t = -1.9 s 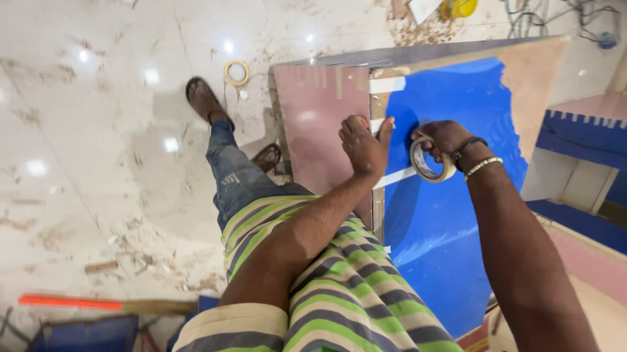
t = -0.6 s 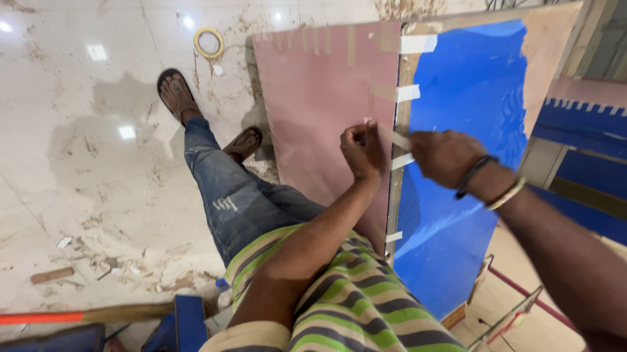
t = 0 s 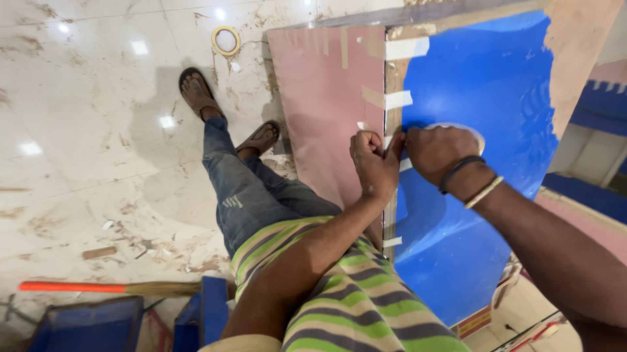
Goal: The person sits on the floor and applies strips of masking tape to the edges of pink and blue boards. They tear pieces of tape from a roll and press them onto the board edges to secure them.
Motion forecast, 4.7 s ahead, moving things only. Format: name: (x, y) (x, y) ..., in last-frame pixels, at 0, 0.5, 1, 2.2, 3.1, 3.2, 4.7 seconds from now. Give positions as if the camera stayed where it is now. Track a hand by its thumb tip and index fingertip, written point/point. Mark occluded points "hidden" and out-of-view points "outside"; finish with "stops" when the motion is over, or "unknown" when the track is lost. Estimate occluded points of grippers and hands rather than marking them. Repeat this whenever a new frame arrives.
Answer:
masking tape roll: (458, 143) (463, 154) (414, 195) hidden (464, 209) (456, 214) hidden
left hand: (400, 135)/(380, 146) (412, 146)/(364, 123) (411, 202)/(400, 179) (399, 184)/(378, 191) (375, 181)/(362, 171) (371, 177)/(362, 173) (404, 204)/(380, 206)
right hand: (411, 142)/(420, 144) (426, 161)/(434, 137) (412, 212)/(424, 160) (414, 187)/(420, 195) (427, 209)/(436, 173) (428, 220)/(443, 181) (417, 208)/(423, 209)

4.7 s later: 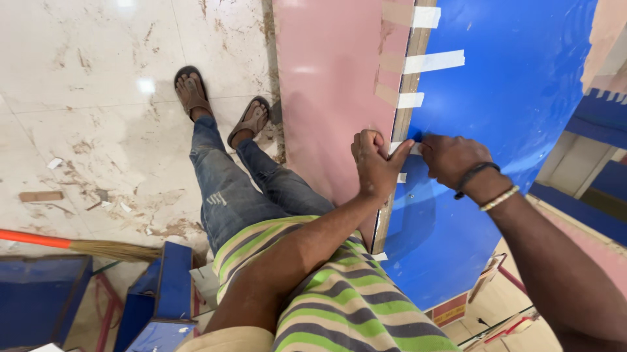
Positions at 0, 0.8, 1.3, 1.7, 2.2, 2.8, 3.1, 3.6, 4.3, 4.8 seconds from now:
masking tape roll: hidden (455, 184) (402, 186) (433, 153) (440, 153) (448, 154) (447, 159) (387, 205) hidden hidden
left hand: (410, 142)/(382, 142) (405, 169)/(370, 127) (397, 184)/(394, 178) (378, 115)/(381, 117) (413, 126)/(391, 121) (409, 119)/(378, 108) (399, 147)/(364, 106) (380, 178)/(361, 140) (369, 178)/(370, 177) (382, 166)/(367, 166)
right hand: (423, 149)/(428, 154) (421, 181)/(430, 145) (391, 209)/(406, 150) (407, 154)/(409, 152) (426, 127)/(430, 143) (413, 158)/(419, 130) (420, 159)/(422, 126) (378, 218)/(405, 177) (401, 218)/(399, 193) (408, 185)/(413, 194)

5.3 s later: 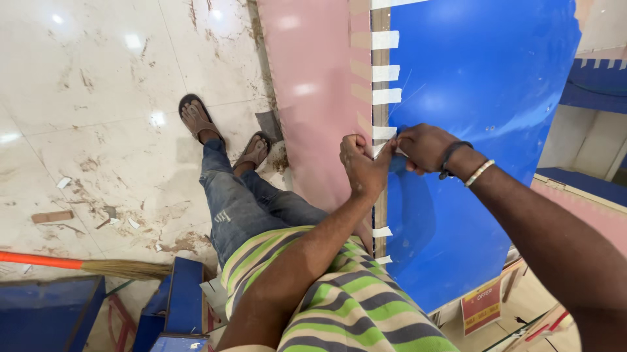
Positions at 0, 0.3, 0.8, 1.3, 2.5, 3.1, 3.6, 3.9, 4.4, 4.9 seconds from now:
masking tape roll: hidden (416, 179) (388, 184) hidden (420, 180) (395, 184) (369, 214) (319, 211) (377, 212) (444, 234)
smartphone in teal case: hidden hidden hidden hidden hidden hidden (118, 210) (225, 186) (333, 236) (399, 206)
left hand: (396, 141)/(364, 142) (403, 135)/(361, 133) (370, 168)/(367, 166) (367, 145)/(354, 158) (274, 176)/(255, 154) (207, 209)/(214, 192) (74, 234)/(77, 226) (180, 228)/(185, 206) (300, 283)/(310, 247) (389, 186)/(407, 206)
right hand: (402, 141)/(402, 153) (414, 146)/(401, 155) (389, 193)/(377, 169) (403, 175)/(402, 171) (415, 188)/(404, 179) (393, 188)/(381, 180) (364, 210)/(355, 200) (337, 209)/(325, 172) (388, 217)/(369, 191) (373, 242)/(448, 202)

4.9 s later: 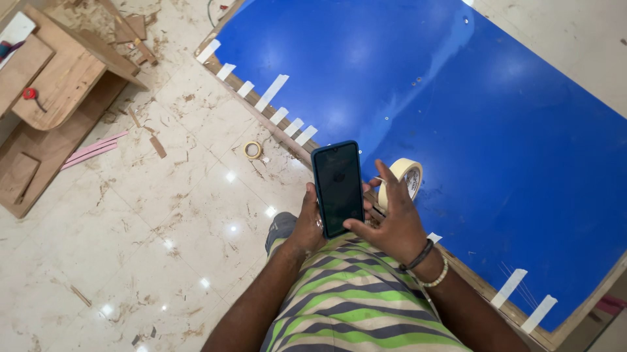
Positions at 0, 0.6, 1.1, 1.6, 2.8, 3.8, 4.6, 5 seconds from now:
masking tape roll: (402, 183) (366, 146) (328, 160) (335, 167) (392, 323) (409, 212) hidden hidden
smartphone in teal case: (339, 189) (308, 147) (277, 123) (274, 149) hidden hidden hidden hidden
left hand: (304, 183)/(360, 184) (274, 137)/(331, 145) (238, 122)/(301, 123) (238, 167)/(294, 135) (321, 217)/(305, 207) (394, 212)/(369, 195) (368, 182)/(376, 183) (373, 175)/(380, 184)
right hand: (344, 225)/(381, 159) (330, 162)/(358, 126) (270, 192)/(324, 138) (278, 217)/(322, 149) (424, 346)/(391, 290) (411, 232)/(399, 188) (367, 192)/(370, 185) (383, 170)/(397, 171)

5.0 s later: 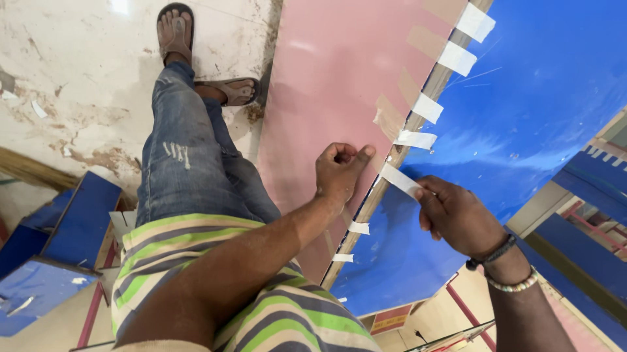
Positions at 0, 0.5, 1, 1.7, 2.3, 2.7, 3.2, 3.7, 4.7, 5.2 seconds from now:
masking tape roll: hidden hidden (440, 178) (403, 229) (395, 240) (404, 228) (414, 213) (423, 200) (368, 249) (376, 251)
left hand: (371, 147)/(356, 154) (392, 170)/(364, 171) (399, 159)/(361, 157) (369, 245)/(357, 201) (362, 179)/(356, 178) (360, 157)/(354, 156) (377, 189)/(357, 191) (385, 180)/(354, 180) (372, 269)/(367, 237) (338, 186)/(333, 185)
right hand: (413, 188)/(410, 196) (417, 182)/(414, 195) (402, 182)/(402, 176) (383, 236)/(418, 196) (385, 230)/(386, 199) (390, 206)/(390, 212) (402, 200)/(405, 217) (389, 190)/(390, 191) (359, 263)/(382, 217) (367, 249)/(365, 232)

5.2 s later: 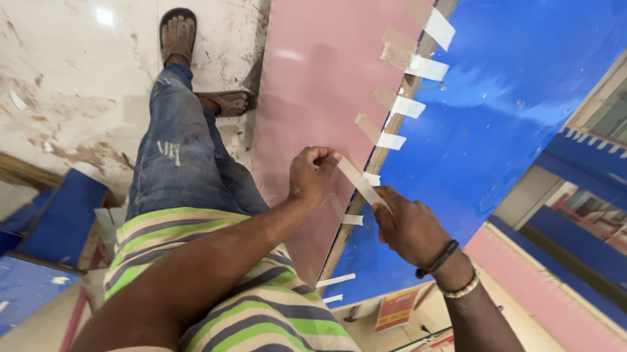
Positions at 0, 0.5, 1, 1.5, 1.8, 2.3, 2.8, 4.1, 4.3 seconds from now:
masking tape roll: (386, 209) (397, 210) (408, 210) (419, 210) (397, 211) (385, 221) (306, 242) hidden hidden
left hand: (339, 152)/(333, 153) (352, 143)/(334, 152) (384, 167)/(356, 157) (387, 160)/(346, 148) (380, 162)/(345, 139) (308, 183)/(303, 187) (302, 206)/(298, 206) (342, 166)/(328, 174) (344, 172)/(335, 182)
right hand: (376, 207)/(372, 192) (398, 183)/(397, 194) (407, 177)/(406, 190) (391, 210)/(397, 190) (373, 201)/(390, 168) (386, 216)/(389, 197) (292, 249)/(321, 218) (383, 220)/(381, 221) (387, 213)/(387, 222)

